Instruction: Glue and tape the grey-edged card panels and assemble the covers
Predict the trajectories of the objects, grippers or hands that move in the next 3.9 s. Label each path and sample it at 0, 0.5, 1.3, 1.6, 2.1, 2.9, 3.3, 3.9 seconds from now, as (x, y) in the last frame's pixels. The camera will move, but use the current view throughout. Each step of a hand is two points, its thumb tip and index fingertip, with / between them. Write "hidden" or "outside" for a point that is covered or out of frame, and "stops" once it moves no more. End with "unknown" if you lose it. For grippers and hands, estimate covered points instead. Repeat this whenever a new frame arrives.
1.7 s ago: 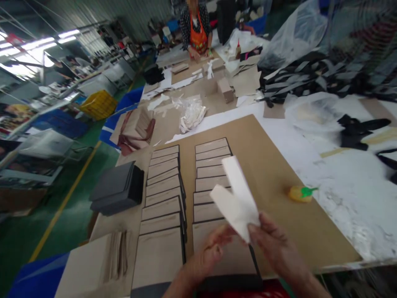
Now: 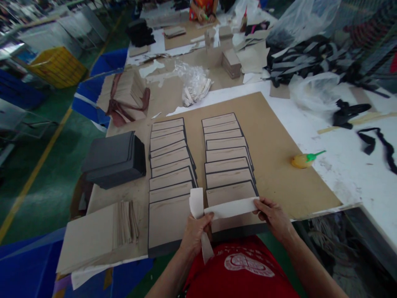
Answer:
bunch of white tape strips: (200, 219) (201, 210) (203, 201) (203, 200) (203, 200) (195, 207) (209, 205) (209, 206)
white tape strip: (231, 209) (229, 192) (229, 190) stops
right hand: (254, 200)/(254, 204) (249, 185)/(251, 190) (248, 184)/(250, 190) (248, 185)/(250, 190) (249, 185)/(253, 186) (254, 179)/(253, 180) (243, 182)/(244, 177) (243, 183)/(243, 177)

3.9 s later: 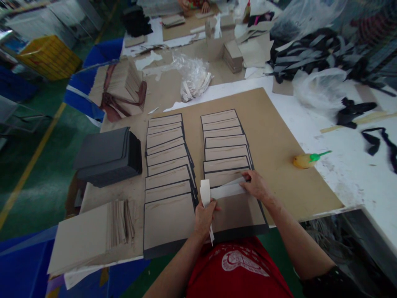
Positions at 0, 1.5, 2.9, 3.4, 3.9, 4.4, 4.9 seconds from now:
bunch of white tape strips: (207, 206) hidden (200, 185) (200, 181) stops
white tape strip: hidden (217, 193) (227, 172) (226, 167) stops
right hand: (242, 183)/(242, 177) (235, 211)/(237, 216) (246, 174)/(247, 177) (244, 172)/(247, 176) (244, 171)/(247, 176) (244, 170)/(247, 175) (248, 169)/(251, 170)

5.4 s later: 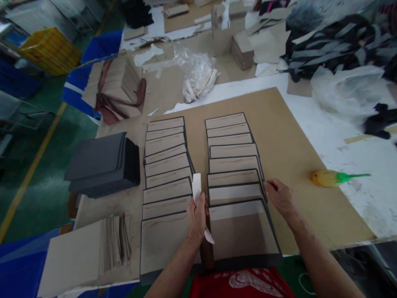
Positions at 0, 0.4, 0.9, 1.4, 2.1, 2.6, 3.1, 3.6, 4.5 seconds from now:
bunch of white tape strips: (199, 203) (214, 214) (206, 206) (203, 190) (204, 182) (205, 181) (206, 180) (201, 187) (223, 198)
white tape strip: hidden hidden (227, 193) (234, 186) (231, 178) (231, 177) stops
left hand: (206, 194)/(208, 200) (224, 206)/(224, 213) (217, 199)/(214, 199) (212, 185)/(210, 187) (209, 177)/(205, 178) (209, 176)/(205, 176) (209, 176)/(206, 177) (206, 181)/(207, 184) (232, 184)/(228, 185)
right hand: (261, 183)/(262, 186) (224, 187)/(226, 185) (240, 180)/(240, 184) (255, 179)/(257, 182) (252, 173)/(255, 178) (251, 171)/(255, 177) (252, 171)/(257, 174) (254, 172)/(254, 172) (240, 169)/(237, 176)

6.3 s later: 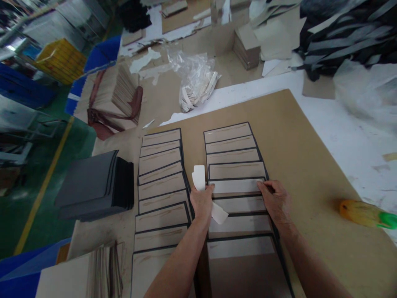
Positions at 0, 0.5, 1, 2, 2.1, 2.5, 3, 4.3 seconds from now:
bunch of white tape strips: (203, 191) (204, 190) (194, 197) (216, 216) (215, 219) (211, 208) (217, 214) (223, 208)
white tape strip: hidden hidden hidden (225, 195) (226, 196) (225, 191) (228, 188) (233, 199)
left hand: (212, 184)/(207, 186) (213, 183)/(206, 185) (203, 187)/(201, 191) (228, 199)/(226, 197) (226, 198)/(229, 200) (222, 194)/(218, 192) (225, 196)/(218, 194) (239, 193)/(234, 191)
right hand: (259, 183)/(261, 186) (258, 181)/(262, 185) (269, 180)/(272, 177) (232, 186)/(234, 195) (233, 187)/(230, 193) (262, 219)/(249, 222) (260, 201)/(252, 212) (243, 179)/(248, 190)

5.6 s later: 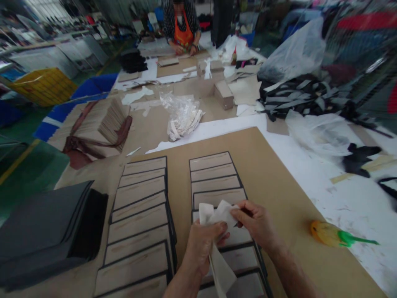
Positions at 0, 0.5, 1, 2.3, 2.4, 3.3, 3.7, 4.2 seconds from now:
bunch of white tape strips: (212, 238) (200, 233) (190, 228) (185, 217) (185, 215) (191, 214) stops
white tape strip: (224, 216) (222, 216) (221, 217) (217, 202) (217, 202) (218, 199) stops

